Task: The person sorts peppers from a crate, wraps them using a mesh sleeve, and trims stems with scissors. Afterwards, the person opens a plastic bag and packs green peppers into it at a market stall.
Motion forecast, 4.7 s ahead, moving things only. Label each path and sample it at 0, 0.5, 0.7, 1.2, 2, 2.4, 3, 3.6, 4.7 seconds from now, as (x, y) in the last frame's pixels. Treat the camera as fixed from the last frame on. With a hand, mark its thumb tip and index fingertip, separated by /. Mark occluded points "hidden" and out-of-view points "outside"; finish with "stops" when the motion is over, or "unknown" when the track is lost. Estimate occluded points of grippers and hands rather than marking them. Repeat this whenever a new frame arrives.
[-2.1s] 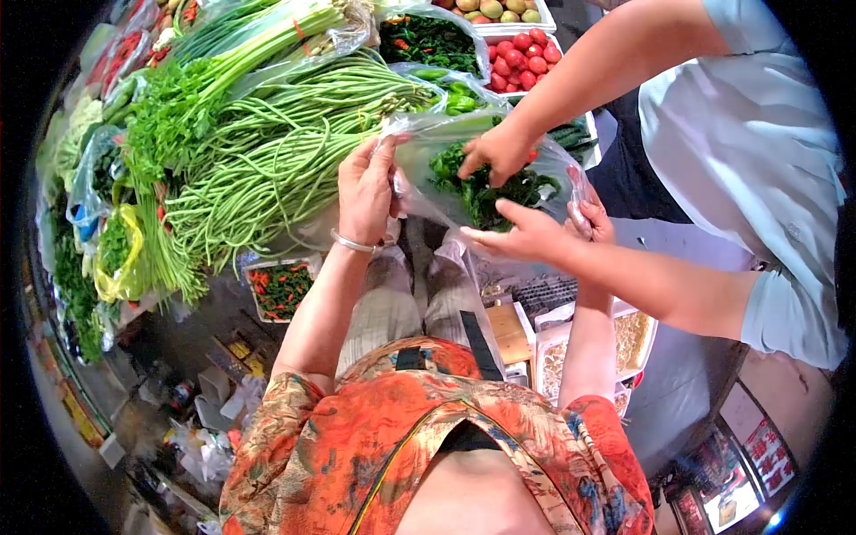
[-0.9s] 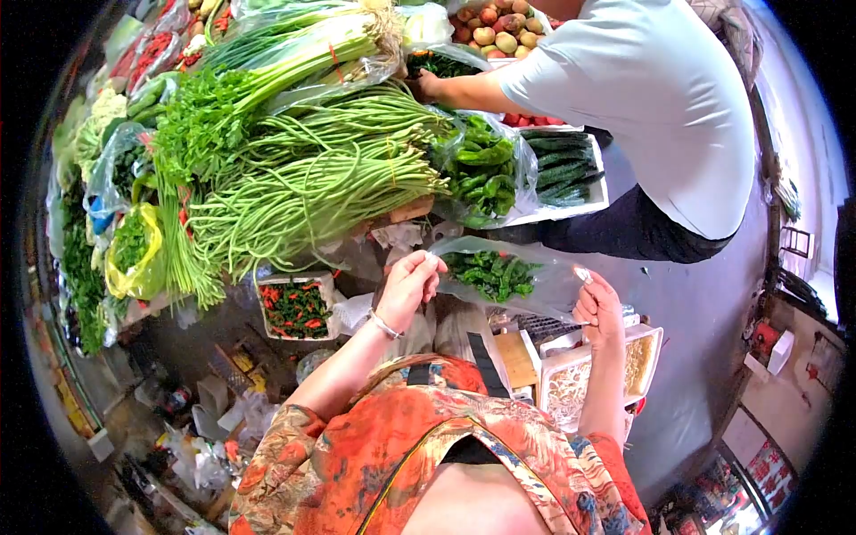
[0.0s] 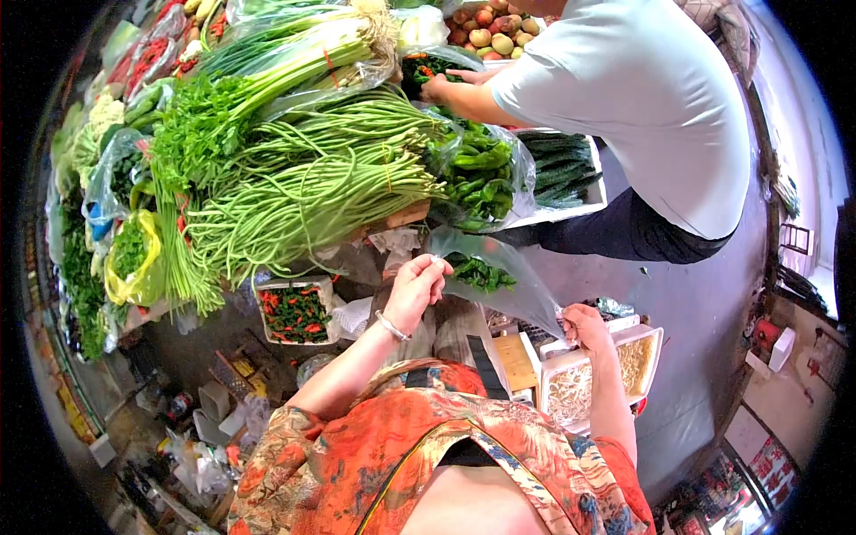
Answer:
clear plastic bag of green peppers: (492, 274) (501, 270) (510, 248) (494, 177) (494, 206) (494, 190) (490, 190) (500, 198) (493, 205)
left hand: (443, 262)/(449, 273) (445, 258)/(454, 260) (444, 238)/(454, 217) (432, 162)/(423, 131) (453, 207)/(450, 154) (458, 185)/(446, 149) (463, 185)/(445, 147) (465, 201)/(455, 159) (456, 205)/(467, 196)
right hand: (565, 311)/(564, 313) (583, 298)/(574, 275) (605, 284)/(594, 247) (589, 193)/(582, 168) (509, 191)/(497, 184) (501, 171)/(481, 174) (490, 228)/(489, 216) (509, 220)/(491, 230) (571, 219)/(549, 219)

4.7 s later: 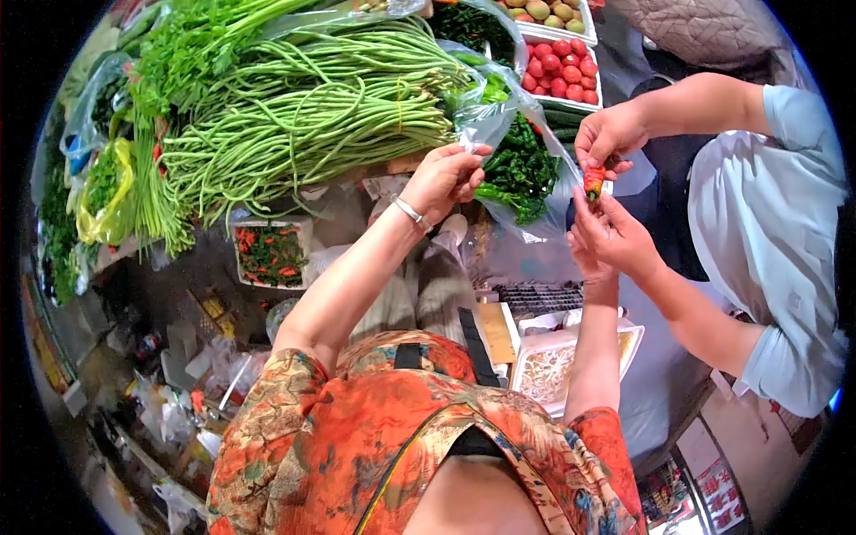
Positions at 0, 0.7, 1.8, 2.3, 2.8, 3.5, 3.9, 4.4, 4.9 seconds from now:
clear plastic bag of green peppers: (516, 169) (520, 182) (485, 247) (452, 324) (500, 465) (473, 450) (469, 434) (472, 411) (472, 411)
left hand: (479, 160)/(491, 152) (499, 170)/(513, 158) (483, 361)/(509, 350) (416, 414)/(439, 407) (428, 410)/(444, 415) (409, 424)/(420, 423) (388, 409)/(397, 407) (326, 306)/(338, 310) (313, 264)/(312, 271)
right hand: (596, 202)/(571, 196) (600, 219)/(578, 208) (507, 385)/(505, 358) (479, 438)/(480, 404) outside/(500, 518) (486, 500)/(491, 496) (471, 484)/(479, 474) (398, 425)/(409, 428) (406, 397)/(415, 405)

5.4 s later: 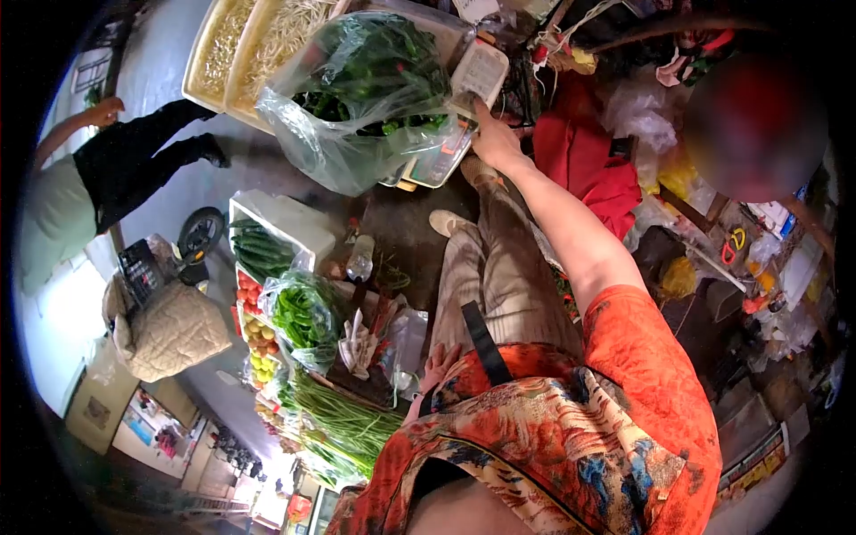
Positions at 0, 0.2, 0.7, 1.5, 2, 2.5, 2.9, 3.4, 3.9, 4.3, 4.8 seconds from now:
left hand: (432, 361)/(445, 346) (432, 361)/(444, 345) (433, 360)/(439, 344) (463, 376)/(466, 357) (441, 352)/(438, 329) outside unknown
right hand: (478, 135)/(480, 98) (478, 135)/(484, 99) (471, 128)/(475, 98) (493, 78)/(493, 86) (537, 192)/(535, 202) (563, 266)/(558, 259) (558, 271)/(552, 266) (534, 241)/(528, 234) (463, 189)/(456, 171) (457, 161)/(452, 128) (419, 147)/(405, 88)

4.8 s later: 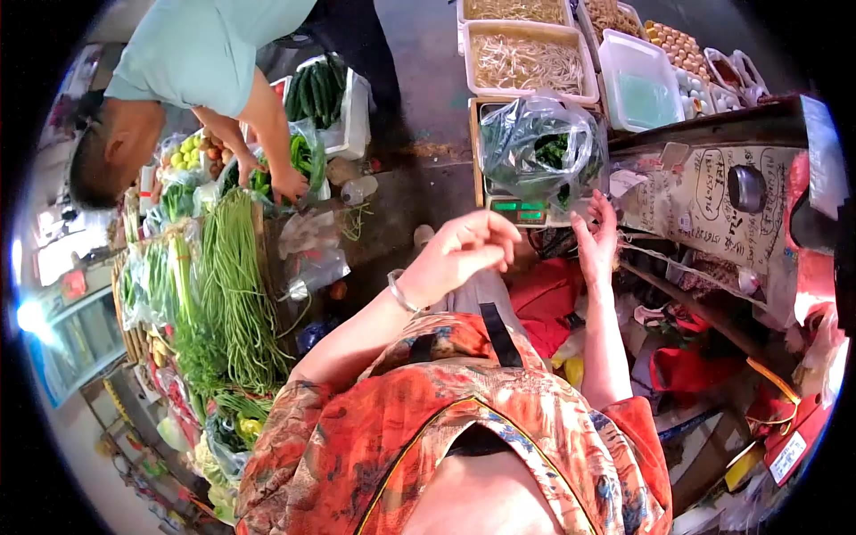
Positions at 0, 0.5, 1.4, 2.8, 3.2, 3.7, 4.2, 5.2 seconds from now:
clear plastic bag of green peppers: (540, 150) (533, 137) (511, 144) (341, 184) (337, 181) (331, 177) stops
left hand: (508, 257)/(523, 241) (546, 186)/(548, 150) (365, 170)/(369, 166) (265, 218)/(267, 204) (263, 217)/(262, 202) (257, 213)/(255, 200) (239, 219)/(239, 204) (239, 209)/(244, 194)
right hand: (577, 215)/(596, 194) (551, 186)/(556, 172) (567, 95)/(551, 88) (316, 136)/(316, 132) (313, 131)/(314, 129) (308, 123)/(310, 123) (303, 119)/(298, 123) (311, 116)/(309, 120)

